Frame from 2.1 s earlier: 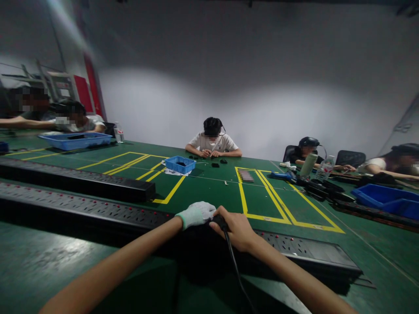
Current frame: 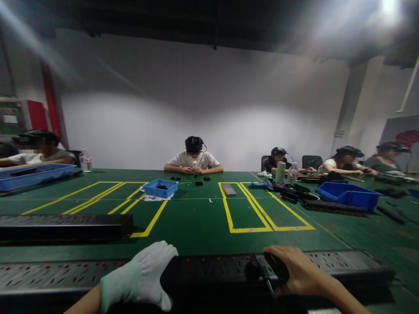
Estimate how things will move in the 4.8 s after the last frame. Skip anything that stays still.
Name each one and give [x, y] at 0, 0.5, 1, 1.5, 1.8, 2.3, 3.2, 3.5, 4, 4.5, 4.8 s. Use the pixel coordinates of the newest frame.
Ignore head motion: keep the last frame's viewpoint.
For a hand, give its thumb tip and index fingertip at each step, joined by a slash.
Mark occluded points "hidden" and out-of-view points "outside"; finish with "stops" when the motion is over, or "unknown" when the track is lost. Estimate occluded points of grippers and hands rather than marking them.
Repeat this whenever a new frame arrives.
long black power strip: [187, 275] [180, 278] stops
left hand: [166, 307]/[173, 259] [236, 294]/[248, 276] [249, 311]/[246, 271] [244, 312]/[246, 272] [244, 312]/[247, 273] outside/[248, 273] [242, 312]/[252, 278] [240, 310]/[251, 278] [245, 311]/[253, 276] [249, 313]/[249, 276] [248, 312]/[249, 276]
right hand: [276, 296]/[262, 255] [254, 275]/[247, 256] [255, 267]/[249, 254] stops

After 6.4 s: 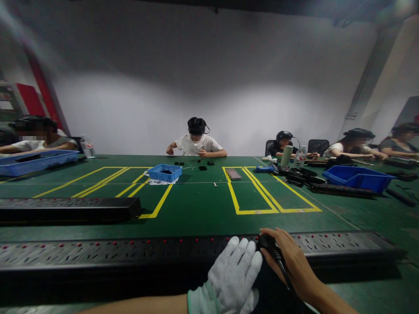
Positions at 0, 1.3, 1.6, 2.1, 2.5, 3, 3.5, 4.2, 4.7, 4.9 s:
black plug with cord: [269, 244] [269, 243] [268, 244] [263, 236] [252, 233] [251, 242] [250, 244] [252, 246] stops
left hand: [255, 287]/[262, 257] [260, 288]/[261, 255] [262, 289]/[261, 258] [267, 310]/[262, 300] [262, 308]/[253, 296] outside/[261, 297] [267, 311]/[253, 300] [267, 308]/[257, 300] [252, 280]/[250, 269] [243, 273]/[250, 252]
right hand: [266, 246]/[261, 233] [267, 245]/[263, 231] [265, 245]/[264, 232] [262, 238]/[262, 229] [248, 236]/[247, 227] [253, 245]/[245, 235] [254, 245]/[245, 235] [253, 247]/[246, 235] [257, 251]/[247, 236] [258, 252]/[247, 237]

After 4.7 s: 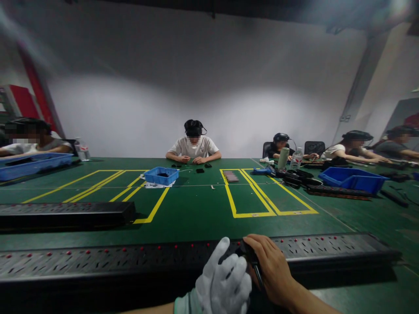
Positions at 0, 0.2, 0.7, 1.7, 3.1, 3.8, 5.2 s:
long black power strip: [185, 262] [186, 262] [185, 261] [176, 261] stops
left hand: [248, 286]/[246, 275] [239, 279]/[246, 257] [232, 280]/[240, 256] [235, 284]/[239, 256] [232, 286]/[238, 257] [234, 286]/[238, 255] [234, 286]/[239, 253]
right hand: [253, 256]/[242, 241] [254, 256]/[243, 241] [249, 252]/[243, 240] [245, 251]/[242, 240] [243, 253]/[240, 241] [245, 255]/[239, 242] [246, 252]/[240, 241]

